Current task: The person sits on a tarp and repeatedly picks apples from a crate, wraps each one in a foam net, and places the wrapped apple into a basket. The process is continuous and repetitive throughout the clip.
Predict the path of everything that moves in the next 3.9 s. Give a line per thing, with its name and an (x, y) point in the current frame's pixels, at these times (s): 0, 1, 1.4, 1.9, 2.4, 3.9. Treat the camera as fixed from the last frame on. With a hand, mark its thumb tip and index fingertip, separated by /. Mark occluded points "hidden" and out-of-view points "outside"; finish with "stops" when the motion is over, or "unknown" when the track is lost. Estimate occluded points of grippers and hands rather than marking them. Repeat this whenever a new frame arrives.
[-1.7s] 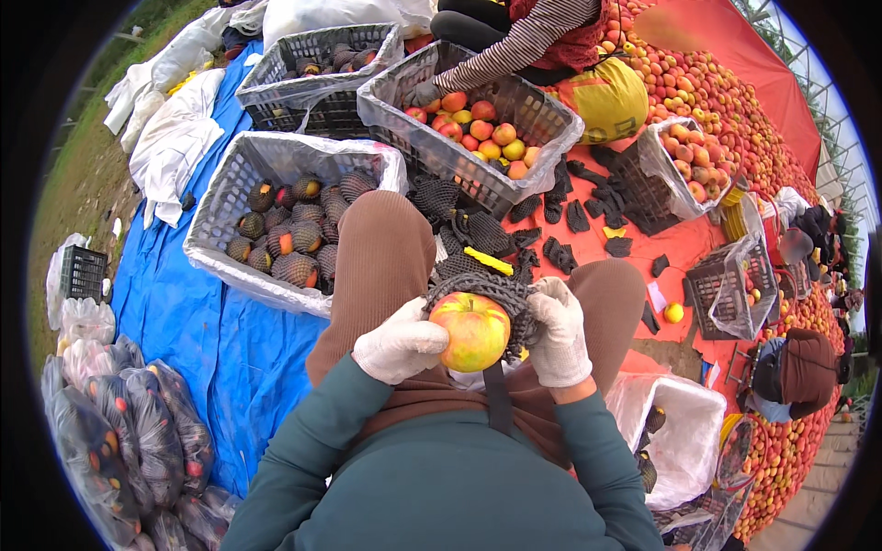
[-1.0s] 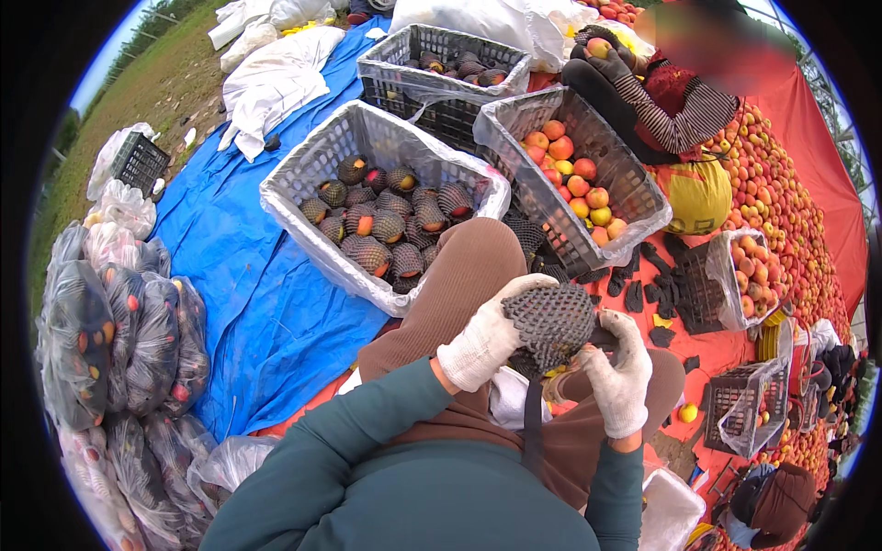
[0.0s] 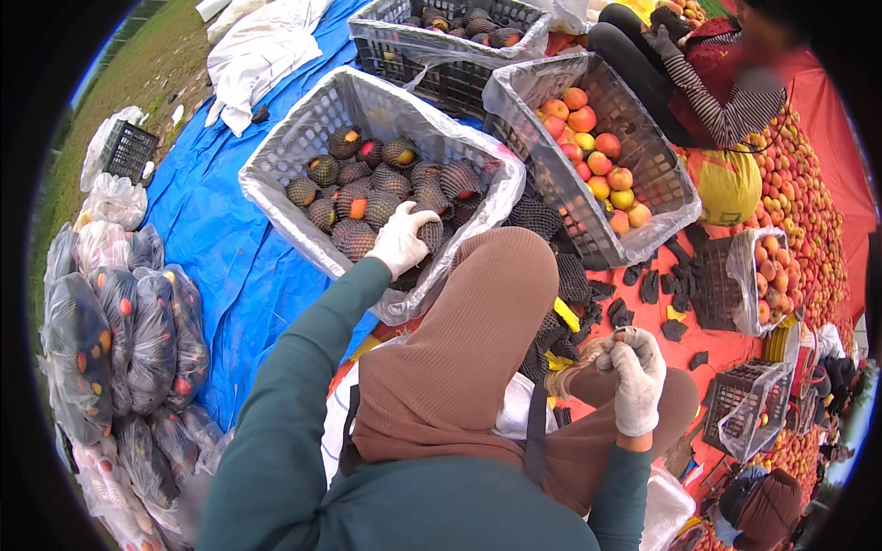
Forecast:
black foam net: hidden (585, 304) (606, 293) (679, 271) (661, 287) (697, 270)
left hand: (423, 241)/(436, 219) (674, 218)/(677, 223) (674, 206)/(673, 208) (668, 250)/(667, 245) (668, 270)/(673, 260) (696, 286)/(706, 277)
right hand: (621, 346)/(621, 337) (587, 304)/(594, 292) (621, 295)/(622, 291) (707, 292)/(702, 278) (676, 273)/(676, 249) (662, 223)/(650, 222)

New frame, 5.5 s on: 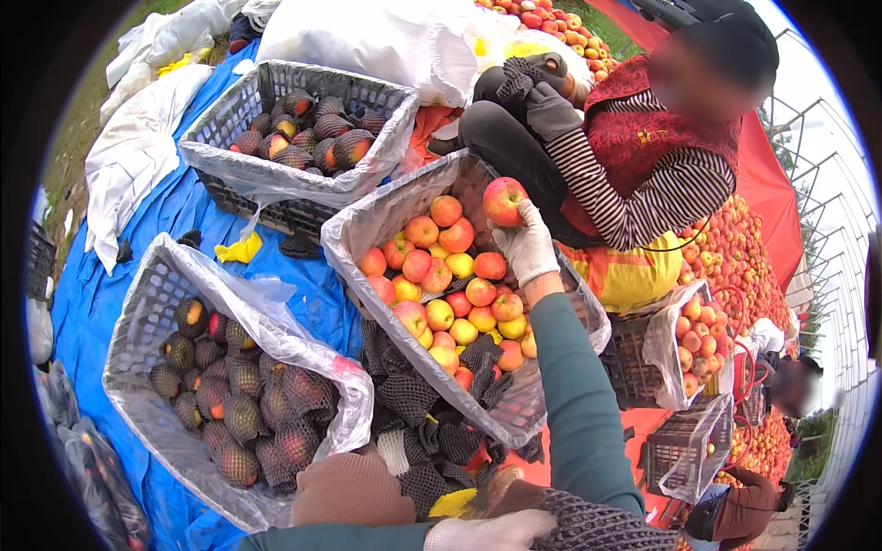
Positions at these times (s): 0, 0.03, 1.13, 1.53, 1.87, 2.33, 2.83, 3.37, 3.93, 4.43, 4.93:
black foam net: (599, 528) (599, 531) (609, 534) (593, 504) (512, 393) (537, 550) outside outside (277, 482) hidden hidden
yellow-orange apple: (442, 361) (442, 361) (442, 361) (443, 358) (593, 373) hidden hidden hidden (292, 536) hidden hidden
black foam net: hidden hidden hidden hidden hidden hidden hidden hidden hidden (497, 436) (476, 466)
left hand: outside/(560, 550) outside outside outside/(612, 510) (552, 456)/(546, 427) outside/(553, 543) outside outside (281, 501)/(276, 467) (585, 474)/(590, 445) (564, 443)/(563, 421)
right hand: (527, 199)/(511, 200) (527, 196)/(510, 198) (453, 339)/(452, 329) (433, 365)/(430, 347) (592, 328)/(560, 320) (621, 518)/(585, 512) outside outside (589, 540)/(589, 532) (493, 450)/(498, 437) (491, 458)/(486, 447)

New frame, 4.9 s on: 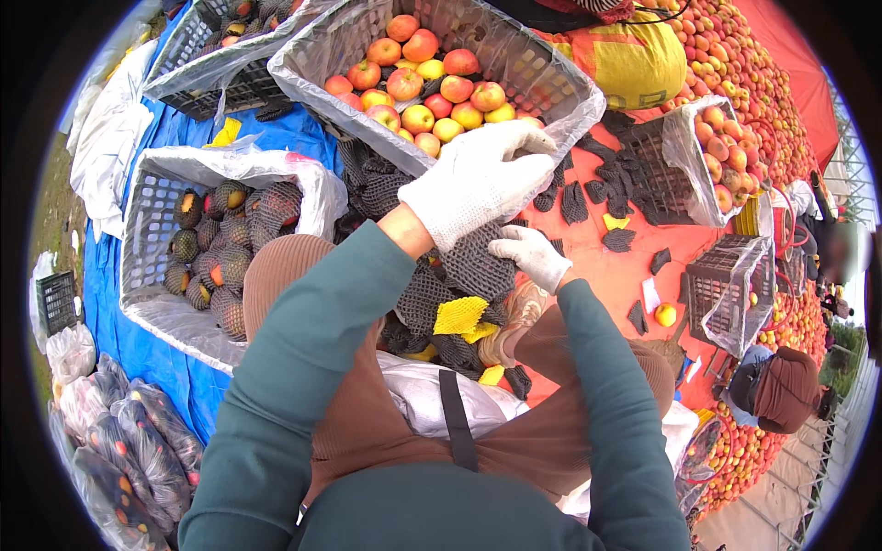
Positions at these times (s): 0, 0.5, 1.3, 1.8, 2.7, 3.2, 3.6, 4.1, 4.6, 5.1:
black foam net: (478, 262) (589, 237) (599, 215) (611, 259) (602, 267) (560, 244) (554, 237) (519, 161) (437, 95) (432, 382)
orange-red and yellow apple: (449, 170) (449, 170) (449, 170) (449, 170) (449, 170) (449, 170) (449, 170) (488, 142) (571, 91) (479, 415)
left hand: (540, 168)/(540, 152) (567, 234)/(571, 224) (574, 203)/(568, 203) (594, 220)/(615, 210) (585, 302)/(596, 299) (583, 309)/(614, 260) (525, 312)/(614, 286) (532, 160)/(557, 159) (498, 185)/(523, 148) (443, 489)/(491, 389)
right hand: (491, 247)/(489, 241) (629, 209)/(599, 195) (597, 214)/(592, 194) (540, 270)/(552, 207) (553, 204)/(537, 208) (485, 205)/(463, 216) (465, 118)/(458, 118) (448, 188)/(443, 183) (634, 93)/(572, 70) (551, 368)/(526, 326)

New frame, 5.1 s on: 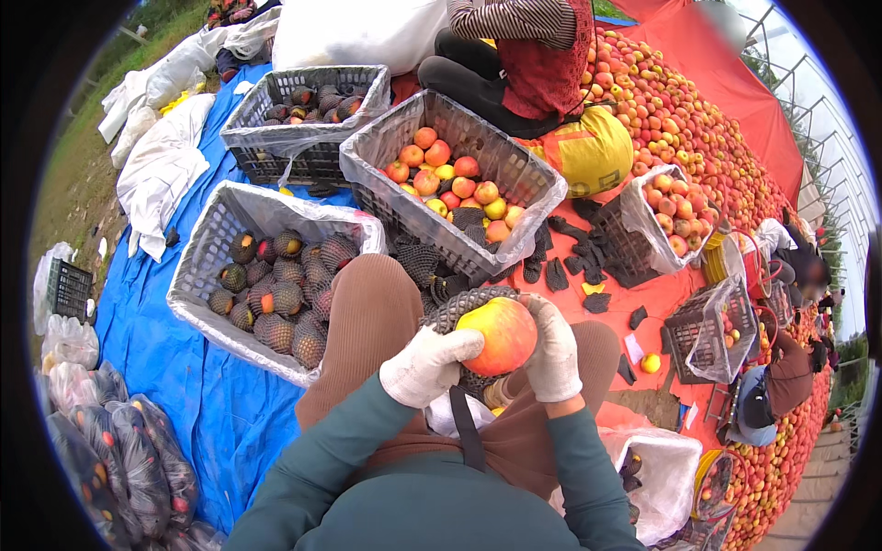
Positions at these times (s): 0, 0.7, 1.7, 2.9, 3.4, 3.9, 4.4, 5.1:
black foam net: (466, 314) (525, 389) (268, 268) hidden hidden hidden hidden hidden
orange-red and yellow apple: (496, 335) (485, 404) (267, 268) hidden hidden hidden hidden hidden
black foam net: hidden hidden hidden (504, 321) (469, 363) (532, 334) (555, 282) (502, 245)
left hand: (480, 342)/(502, 302) (478, 404)/(484, 352) (271, 274)/(248, 259) (493, 300)/(496, 274) (483, 339)/(493, 329) (485, 291)/(513, 293) (537, 281)/(551, 271) (501, 252)/(509, 253)
right hand: (539, 317)/(520, 299) (553, 387)/(563, 381) (552, 290)/(552, 290) (526, 308)/(514, 309) (495, 352)/(493, 323) (502, 323)/(509, 317) (509, 278)/(489, 267) (513, 225)/(517, 217)

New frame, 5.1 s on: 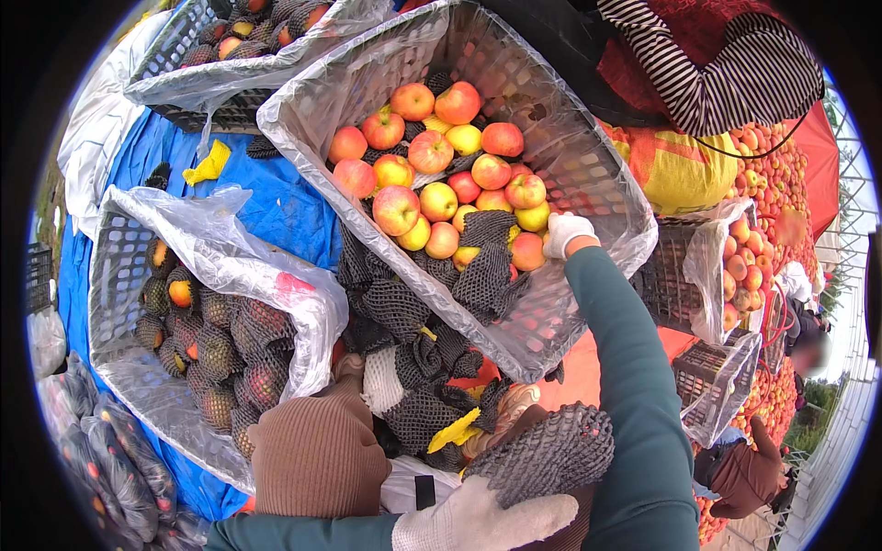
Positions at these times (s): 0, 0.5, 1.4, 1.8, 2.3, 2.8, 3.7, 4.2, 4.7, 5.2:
black foam net: (544, 455) (537, 416) outside outside (307, 543) (187, 297) hidden hidden hidden hidden
pale yellow-pink apple: (553, 240) (661, 406) outside outside outside (187, 298) hidden hidden hidden hidden
black foam net: hidden hidden hidden hidden hidden hidden (453, 333) (557, 444) (596, 480) (584, 445)
left hand: (539, 513)/(549, 458) (530, 409)/(575, 384) outside outside (282, 547)/(245, 509) (186, 292)/(171, 278) (517, 397)/(549, 371) (568, 433)/(576, 383) (585, 459)/(611, 441) (594, 424)/(600, 403)
right hand: (549, 241)/(557, 225) (718, 355)/(654, 321) outside outside outside (574, 477)/(579, 464) (446, 342)/(457, 332) (560, 436)/(566, 418) (581, 451)/(586, 416) (602, 420)/(601, 404)

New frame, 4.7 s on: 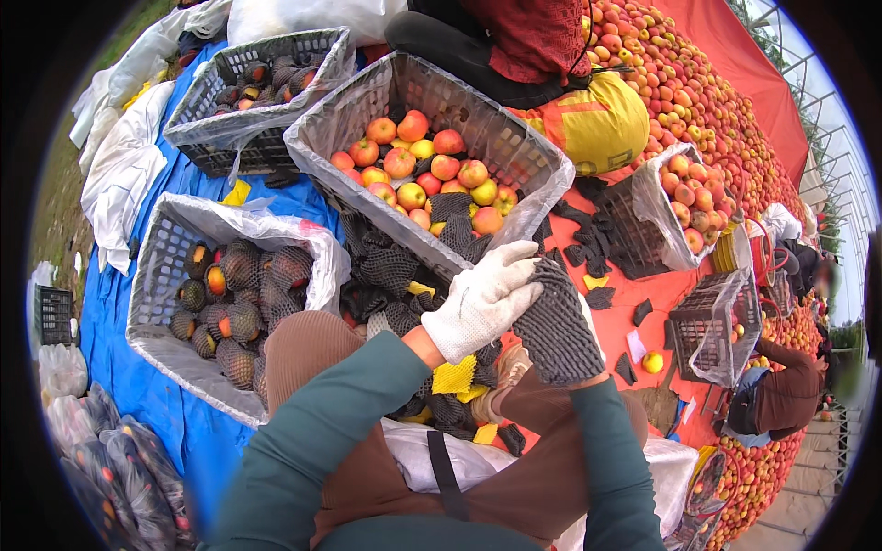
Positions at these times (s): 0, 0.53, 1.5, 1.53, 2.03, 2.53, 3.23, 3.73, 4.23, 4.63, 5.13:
black foam net: (555, 324) (535, 298) (585, 309) (593, 310) (540, 303) (481, 236) (420, 184) (492, 476) (407, 473) (199, 316) hidden
large pink-red apple: (382, 194) (382, 194) (382, 194) (382, 194) (382, 194) (375, 199) (465, 199) (475, 526) (391, 484) (200, 319) hidden
left hand: (527, 291)/(540, 267) (528, 267)/(530, 255) (556, 296)/(585, 291) (555, 306)/(582, 299) (523, 347)/(552, 298) (473, 296)/(499, 230) (461, 240)/(474, 227) outside/(489, 496) (403, 492)/(372, 414) (198, 306)/(190, 302) (235, 195)/(242, 173)
right hand: (529, 297)/(526, 271) (543, 276)/(539, 266) (588, 248)/(574, 247) (582, 249)/(568, 248) (481, 253)/(477, 253) (370, 204)/(381, 189) (508, 213)/(524, 165) (445, 485)/(429, 453) (461, 517)/(473, 522) (504, 415)/(504, 411) (497, 337)/(500, 334)

